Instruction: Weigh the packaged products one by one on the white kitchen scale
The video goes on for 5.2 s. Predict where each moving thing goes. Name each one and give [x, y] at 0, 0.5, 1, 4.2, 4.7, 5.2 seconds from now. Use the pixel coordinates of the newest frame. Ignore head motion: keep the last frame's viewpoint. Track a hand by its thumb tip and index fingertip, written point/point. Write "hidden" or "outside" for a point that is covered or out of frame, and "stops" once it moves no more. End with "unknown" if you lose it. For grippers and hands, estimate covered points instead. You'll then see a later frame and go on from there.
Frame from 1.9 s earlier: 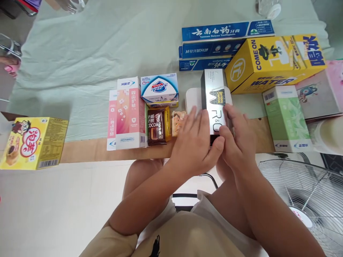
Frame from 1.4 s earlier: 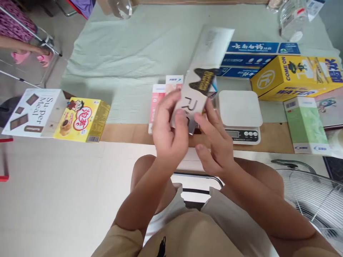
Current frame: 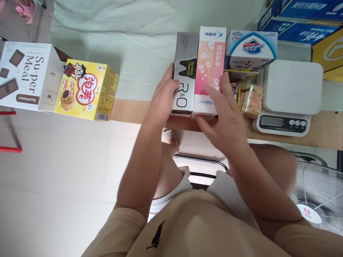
silver R&O toothpaste box: [185, 74] [186, 66] [186, 66] [186, 66] [186, 66] [184, 69]
light green toothpaste box: outside outside outside [335, 64] [283, 45] [196, 13]
left hand: [167, 74]/[174, 61] outside outside [342, 102]/[326, 71] unknown
right hand: [199, 117]/[202, 90] outside outside unknown

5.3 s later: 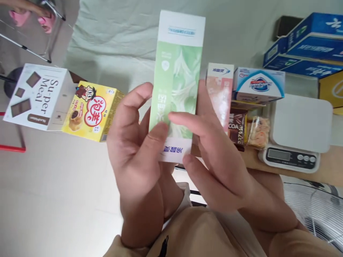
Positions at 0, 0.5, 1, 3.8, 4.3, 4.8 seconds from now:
light green toothpaste box: [177, 86] [161, 111] [170, 106] hidden hidden hidden
left hand: [165, 120]/[161, 90] [151, 124]/[152, 103] [166, 121]/[172, 101] outside outside outside
right hand: [189, 156]/[163, 123] [192, 138]/[184, 114] [189, 132]/[184, 113] outside outside outside

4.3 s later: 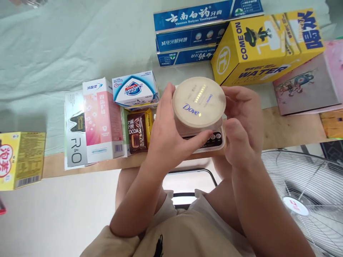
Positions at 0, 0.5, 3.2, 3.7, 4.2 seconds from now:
round cream Dove jar: [199, 104] [202, 103] [69, 42] [109, 67] [107, 66]
left hand: [212, 135]/[179, 82] [215, 134]/[182, 80] [92, 65]/[58, 26] [116, 77]/[106, 55] [76, 64]/[64, 38]
right hand: [226, 123]/[223, 88] [220, 119]/[218, 96] [113, 84]/[106, 73] [121, 77]/[108, 59] [106, 62]/[95, 37]

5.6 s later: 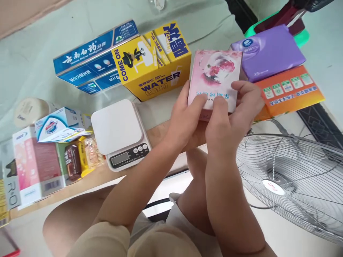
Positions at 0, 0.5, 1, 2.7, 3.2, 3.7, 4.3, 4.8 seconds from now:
pink glass cup box: [214, 82] [146, 94] [85, 127] hidden hidden outside outside outside
right hand: [218, 102]/[229, 79] [130, 170]/[124, 145] [109, 161]/[93, 124] unknown

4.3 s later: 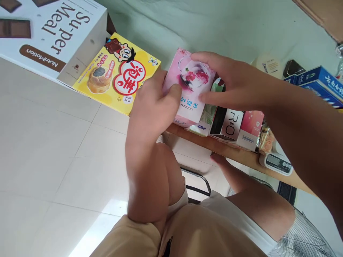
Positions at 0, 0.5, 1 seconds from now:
pink glass cup box: [188, 87] [207, 85] [207, 85]
right hand: [199, 99]/[182, 59] [335, 161]/[331, 142] outside

